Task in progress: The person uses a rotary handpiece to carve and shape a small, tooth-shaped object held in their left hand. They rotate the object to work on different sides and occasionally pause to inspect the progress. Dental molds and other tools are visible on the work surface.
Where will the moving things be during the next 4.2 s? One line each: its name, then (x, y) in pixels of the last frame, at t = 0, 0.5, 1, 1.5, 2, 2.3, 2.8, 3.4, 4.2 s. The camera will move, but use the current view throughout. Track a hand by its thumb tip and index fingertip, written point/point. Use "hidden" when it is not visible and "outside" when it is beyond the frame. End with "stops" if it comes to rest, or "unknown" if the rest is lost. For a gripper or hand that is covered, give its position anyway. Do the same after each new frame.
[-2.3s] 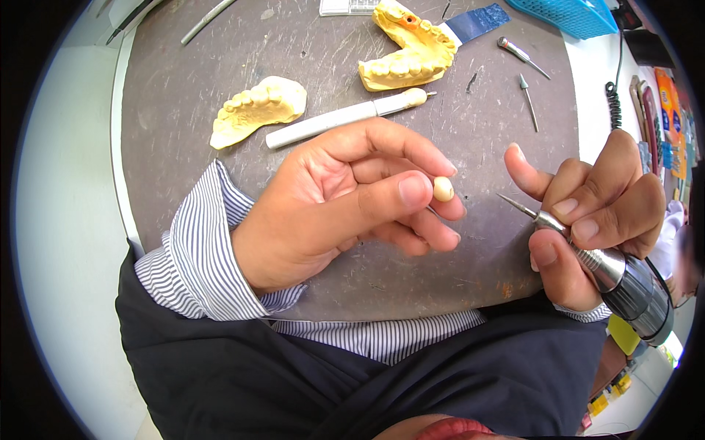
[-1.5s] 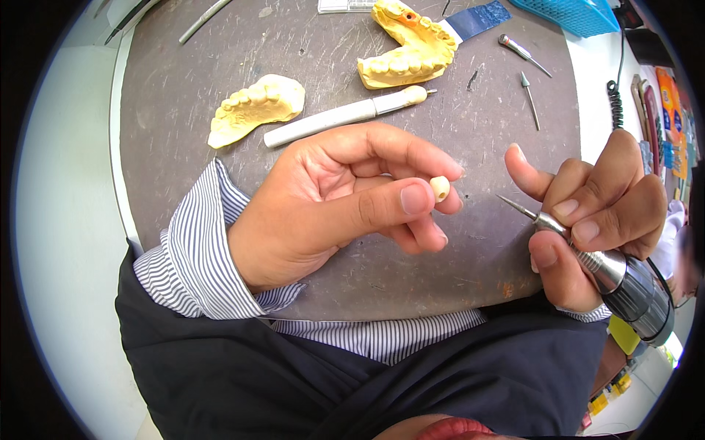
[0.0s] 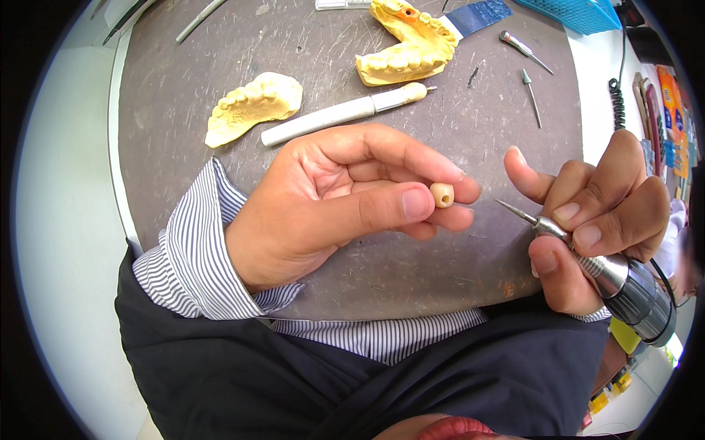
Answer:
small ivory dental crown: (442, 195) (441, 196) (441, 195) (444, 200) (444, 193) (435, 196) (428, 202) (392, 207) (397, 199)
black and silver rotary handpiece: (610, 275) (607, 273) (611, 275) (611, 276) (606, 274) (583, 280) (580, 282) (536, 297) (517, 282)
left hand: (419, 195)/(442, 161) (421, 199)/(440, 161) (416, 198)/(443, 164) (417, 208)/(438, 170) (424, 190)/(437, 164) (424, 196)/(439, 169) (408, 201)/(421, 178) (372, 216)/(385, 182) (373, 214)/(379, 180)
right hand: (530, 250)/(591, 239) (527, 249)/(590, 237) (523, 250)/(592, 239) (522, 250)/(590, 241) (510, 251)/(579, 243) (484, 264)/(550, 258) (475, 253)/(540, 252) (443, 262)/(481, 272) (424, 244)/(460, 237)

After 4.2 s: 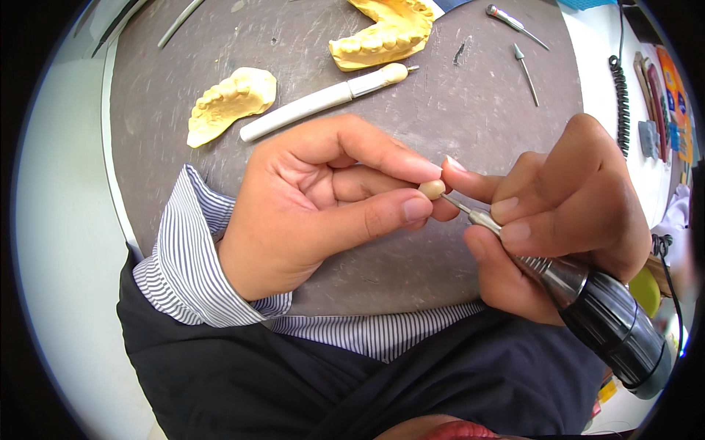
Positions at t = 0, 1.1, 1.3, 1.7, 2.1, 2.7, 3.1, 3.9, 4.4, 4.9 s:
small ivory dental crown: (433, 189) (428, 179) (438, 180) (431, 173) (434, 179) (427, 182) (428, 179) (431, 180) (439, 180) (440, 175)
black and silver rotary handpiece: (567, 284) (557, 274) (563, 284) (597, 290) (607, 286) (584, 292) (572, 289) hidden hidden hidden
left hand: (406, 207)/(413, 169) (407, 200)/(415, 166) (412, 200)/(421, 165) (410, 188)/(415, 160) (411, 189)/(416, 158) (407, 195)/(407, 163) (408, 198)/(411, 161) (426, 204)/(402, 163) (432, 194)/(405, 166) (432, 192)/(411, 163)
right hand: (465, 240)/(515, 237) (458, 220)/(500, 225) (462, 224)/(513, 233) (492, 231)/(552, 236) (513, 235)/(576, 240) (478, 242)/(538, 251) (467, 236)/(514, 244) unknown

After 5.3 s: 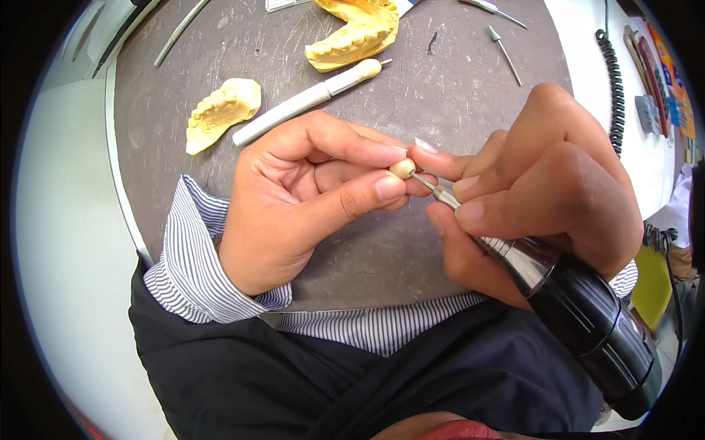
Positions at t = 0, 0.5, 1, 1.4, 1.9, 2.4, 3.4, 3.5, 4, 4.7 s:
small ivory dental crown: (403, 168) (402, 163) (384, 173) (382, 174) (398, 170) (397, 168) (408, 164) (410, 164) (415, 162) (412, 155)
black and silver rotary handpiece: hidden (565, 274) (634, 213) (631, 213) (618, 219) (569, 264) (552, 253) (554, 253) (563, 246) (633, 220)
left hand: (396, 188)/(376, 155) (385, 182)/(379, 151) (366, 183)/(378, 146) (364, 193)/(382, 151) (376, 180)/(395, 150) (384, 188)/(392, 149) (392, 185)/(400, 144) (394, 184)/(401, 144) (396, 176)/(408, 137) (391, 159)/(412, 131)

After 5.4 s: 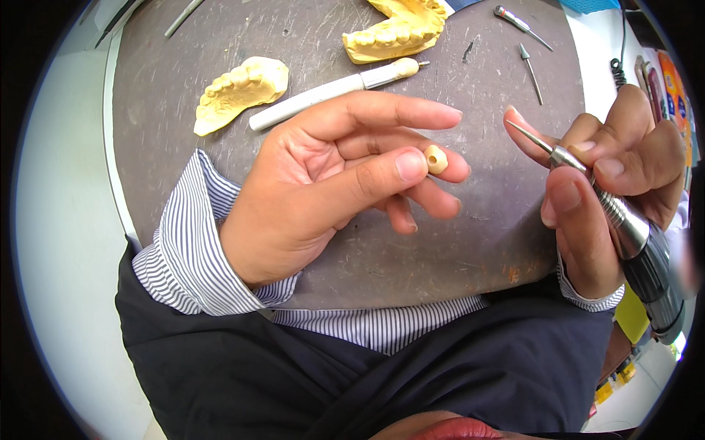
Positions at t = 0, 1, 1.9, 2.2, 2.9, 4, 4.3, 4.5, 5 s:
small ivory dental crown: (435, 159) (423, 165) (444, 162) (450, 163) (454, 164) (459, 163) (457, 162) (459, 163) (452, 164)
black and silver rotary handpiece: (628, 231) (611, 239) (593, 246) (589, 246) (588, 253) (592, 250) (591, 247) (589, 256) (581, 253)
left hand: (415, 157)/(442, 131) (407, 175)/(429, 140) (424, 184)/(442, 140) (428, 185)/(448, 142) (435, 183)/(448, 140) (440, 181)/(454, 136) (438, 179)/(452, 137) stops
right hand: (556, 183)/(606, 174) (531, 199)/(588, 191) (489, 212)/(551, 204) (484, 208)/(538, 205) (486, 209)/(537, 206) (489, 213)/(547, 212) (490, 213)/(544, 210) (489, 218)/(541, 213) (486, 217)/(536, 211)

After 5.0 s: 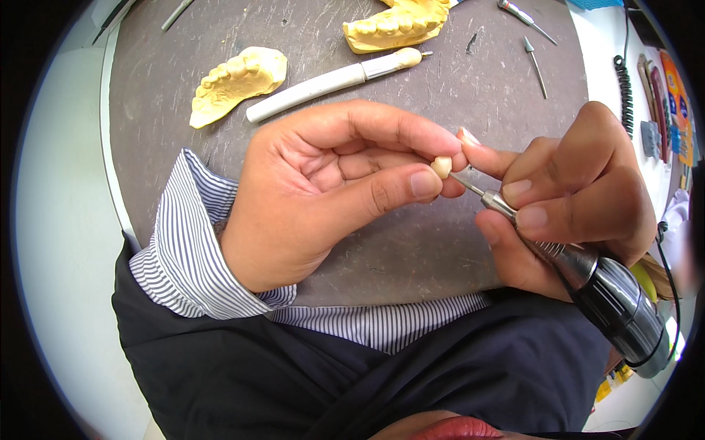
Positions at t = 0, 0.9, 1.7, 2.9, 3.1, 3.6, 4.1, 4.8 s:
black and silver rotary handpiece: (575, 267) (578, 266) (618, 246) (594, 251) (588, 252) (588, 251) (596, 259) (579, 269)
right hand: (477, 222)/(528, 225) (474, 216)/(532, 224) (533, 203)/(598, 206) (490, 220)/(554, 222) (481, 225)/(546, 224) (478, 218)/(546, 215) (482, 221)/(554, 226) (473, 223)/(527, 233)

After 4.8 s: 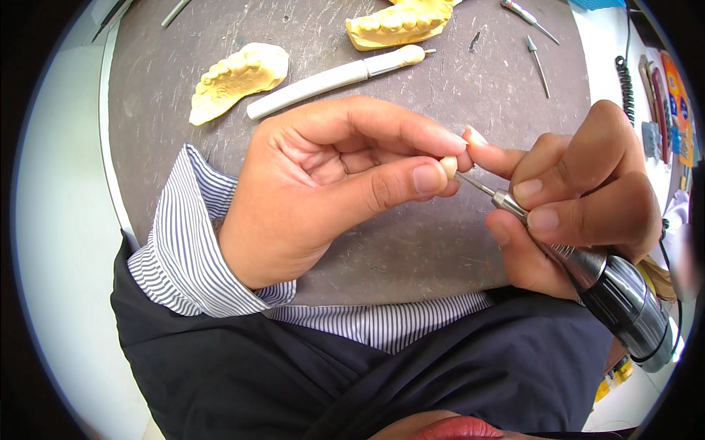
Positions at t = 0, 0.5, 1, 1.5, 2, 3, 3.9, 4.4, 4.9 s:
small ivory dental crown: (448, 166) (445, 167) (442, 164) (434, 166) (420, 163) (428, 149) (425, 142) (421, 144) (414, 145)
black and silver rotary handpiece: (585, 266) (577, 273) (591, 271) (614, 253) (576, 269) (567, 256) (552, 253) (545, 253) (534, 254)
left hand: (425, 179)/(440, 139) (425, 175)/(440, 134) (418, 168)/(439, 132) (405, 168)/(427, 139) (391, 167)/(412, 131) (407, 155)/(423, 116) (414, 161)/(411, 118) (410, 170)/(411, 93) (406, 169)/(405, 95)
right hand: (477, 220)/(533, 229) (471, 215)/(526, 226) (481, 223)/(551, 229) (518, 210)/(595, 212) (468, 218)/(535, 222) (459, 210)/(511, 209) (450, 188)/(506, 192) (436, 195)/(484, 200) (432, 196)/(483, 196)

